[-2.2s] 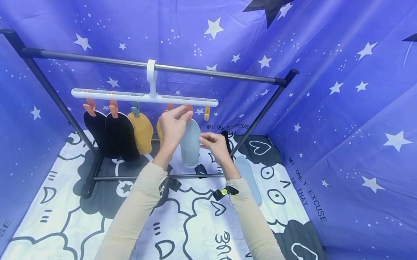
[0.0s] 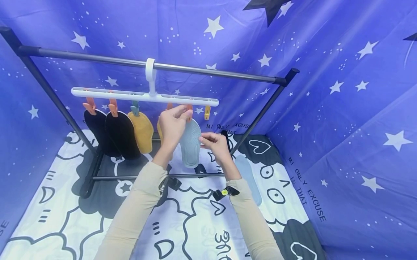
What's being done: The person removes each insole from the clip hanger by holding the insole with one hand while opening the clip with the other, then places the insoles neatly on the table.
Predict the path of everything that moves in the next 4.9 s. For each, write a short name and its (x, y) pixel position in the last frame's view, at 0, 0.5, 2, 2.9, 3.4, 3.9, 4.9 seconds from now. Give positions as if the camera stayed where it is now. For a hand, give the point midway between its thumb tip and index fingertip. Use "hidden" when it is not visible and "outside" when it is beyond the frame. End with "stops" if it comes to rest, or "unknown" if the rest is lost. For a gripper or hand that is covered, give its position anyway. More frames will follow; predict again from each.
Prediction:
light blue insole: (190, 143) (191, 143) (193, 143) (193, 144) (194, 145) (196, 145) (203, 144)
right hand: (204, 137) (205, 137) (207, 138) (208, 139) (209, 140) (211, 141) (218, 140)

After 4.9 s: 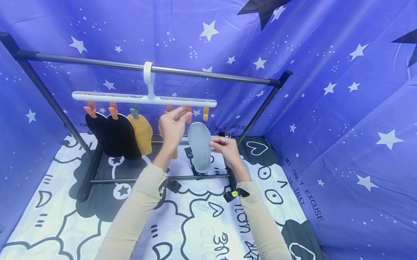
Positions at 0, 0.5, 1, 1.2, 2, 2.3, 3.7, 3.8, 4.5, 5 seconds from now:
light blue insole: (200, 146) (210, 144) (221, 144) (225, 144) (242, 149) (248, 151) (248, 172) (248, 173) (247, 178) (247, 180)
right hand: (215, 142) (225, 139) (235, 138) (238, 138) (254, 143) (261, 146) (261, 167) (261, 167) (262, 171) (261, 173)

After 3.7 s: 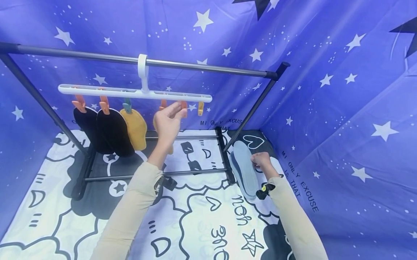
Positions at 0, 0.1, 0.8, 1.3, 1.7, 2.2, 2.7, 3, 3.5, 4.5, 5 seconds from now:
light blue insole: (245, 166) (245, 167) (243, 172) (243, 174) (243, 175) (243, 176) stops
right hand: (258, 161) (257, 161) (258, 165) (258, 167) (257, 168) (256, 168) (256, 167) (255, 167) (255, 168) (255, 163) (242, 147)

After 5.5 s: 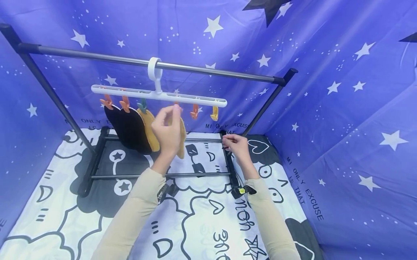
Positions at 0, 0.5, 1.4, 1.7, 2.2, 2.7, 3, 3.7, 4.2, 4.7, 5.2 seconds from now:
yellow insole: (182, 138) (182, 138) (176, 137) (176, 138) (177, 138) (176, 138) (175, 138) (172, 138) stops
left hand: (184, 106) (172, 106) (178, 108) stops
right hand: (228, 139) (205, 134) (190, 137) (191, 136) (193, 136) (192, 136) stops

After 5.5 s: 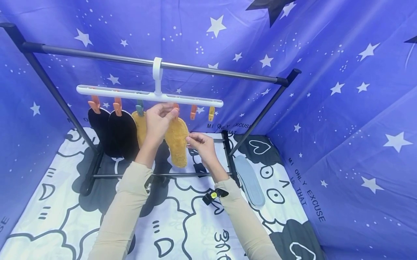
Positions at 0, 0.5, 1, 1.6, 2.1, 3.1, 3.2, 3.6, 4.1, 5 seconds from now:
yellow insole: (177, 141) (178, 142) (182, 144) (193, 146) (203, 146) (228, 148) (230, 149) (238, 152) (247, 160) (250, 173)
right hand: (192, 138) (192, 139) (196, 141) (207, 142) (217, 142) (241, 144) (244, 145) (252, 148) (260, 153) (260, 165)

